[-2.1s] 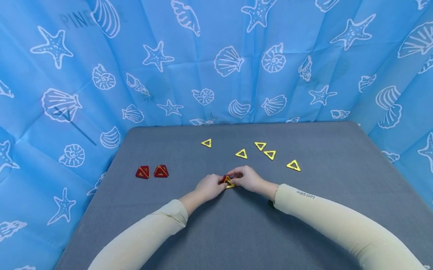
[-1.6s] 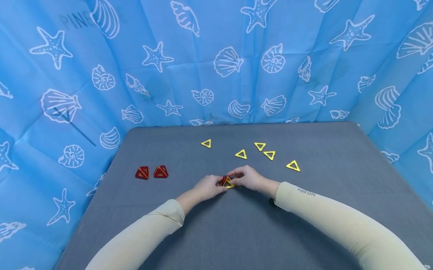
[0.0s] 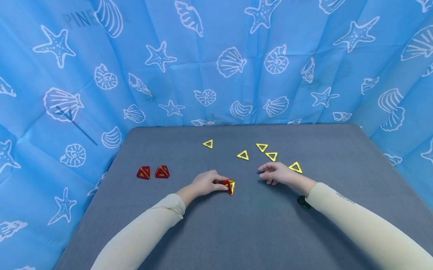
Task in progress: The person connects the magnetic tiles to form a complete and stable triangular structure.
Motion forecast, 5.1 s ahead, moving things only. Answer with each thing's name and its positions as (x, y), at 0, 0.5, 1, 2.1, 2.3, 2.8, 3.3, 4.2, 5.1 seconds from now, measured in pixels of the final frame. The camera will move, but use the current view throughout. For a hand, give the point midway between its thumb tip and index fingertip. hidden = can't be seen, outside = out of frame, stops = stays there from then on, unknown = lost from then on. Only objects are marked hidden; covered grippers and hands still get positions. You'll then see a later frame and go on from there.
yellow triangular magnetic tile: (296, 167) (296, 167) (296, 167) (295, 168) (296, 168) (295, 168) (288, 168) (270, 175) (257, 176)
right hand: (263, 173) (289, 167) (302, 166) (300, 169) (301, 170) (300, 169) (292, 167) (274, 174) (262, 174)

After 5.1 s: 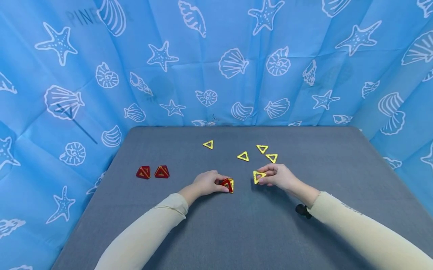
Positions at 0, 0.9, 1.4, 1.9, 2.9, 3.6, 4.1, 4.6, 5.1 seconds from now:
yellow triangular magnetic tile: (258, 177) (246, 181) (242, 184) (239, 184) (236, 184) (234, 184) hidden hidden hidden
right hand: (263, 175) (250, 181) (245, 183) (243, 184) (240, 185) (238, 184) (233, 183) (235, 183) (238, 187)

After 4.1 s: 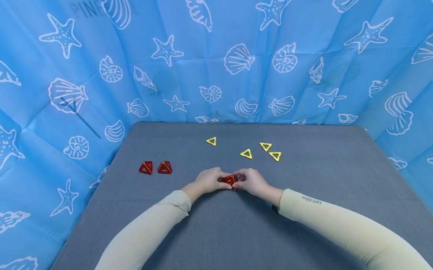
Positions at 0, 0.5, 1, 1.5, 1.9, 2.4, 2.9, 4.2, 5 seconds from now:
red and yellow magnetic tile pyramid: (230, 181) (230, 181) (233, 183) (233, 183) (233, 183) (233, 183) (233, 182) (227, 176) (220, 176)
left hand: (237, 182) (235, 181) (234, 182) (234, 185) (234, 184) (235, 184) (235, 184) (228, 176) (220, 176)
right hand: (237, 180) (238, 181) (241, 185) (240, 184) (241, 185) (240, 185) (240, 184) (234, 175) (227, 174)

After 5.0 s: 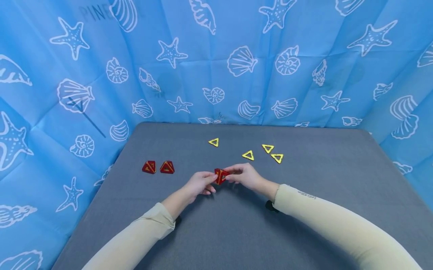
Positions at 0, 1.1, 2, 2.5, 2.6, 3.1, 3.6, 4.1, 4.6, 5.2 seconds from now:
red and yellow magnetic tile pyramid: (221, 176) (203, 174) (195, 175) (192, 173) (191, 173) (186, 167) stops
left hand: (222, 176) (204, 176) (195, 176) (189, 176) (188, 176) (183, 177) (183, 177) (189, 180) (212, 178) (228, 175)
right hand: (228, 174) (211, 177) (201, 175) (197, 173) (197, 172) (192, 166) (191, 167) (206, 168) (231, 166) (253, 160)

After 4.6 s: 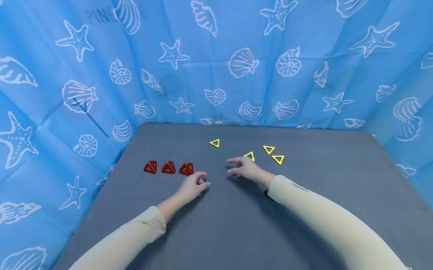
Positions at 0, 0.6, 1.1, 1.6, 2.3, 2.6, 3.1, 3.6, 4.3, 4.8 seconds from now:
yellow triangular magnetic tile: (250, 156) (250, 156) (250, 156) (250, 156) (250, 156) (251, 157) (250, 156) (250, 157) (243, 165) (234, 169)
left hand: (213, 179) (229, 176) (235, 170) (247, 161) (257, 156) (258, 157) (258, 157) (257, 157) (250, 166) (239, 169)
right hand: (232, 166) (254, 161) (263, 157) (279, 155) (280, 159) (281, 160) (282, 160) (281, 161) (283, 159) (275, 160)

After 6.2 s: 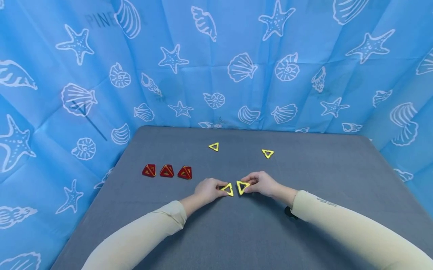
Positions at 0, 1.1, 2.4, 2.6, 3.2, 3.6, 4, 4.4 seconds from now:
yellow triangular magnetic tile: (242, 187) (237, 188) (234, 182) (231, 180) stops
right hand: (247, 186) (241, 187) (240, 178) (237, 177) (239, 185) stops

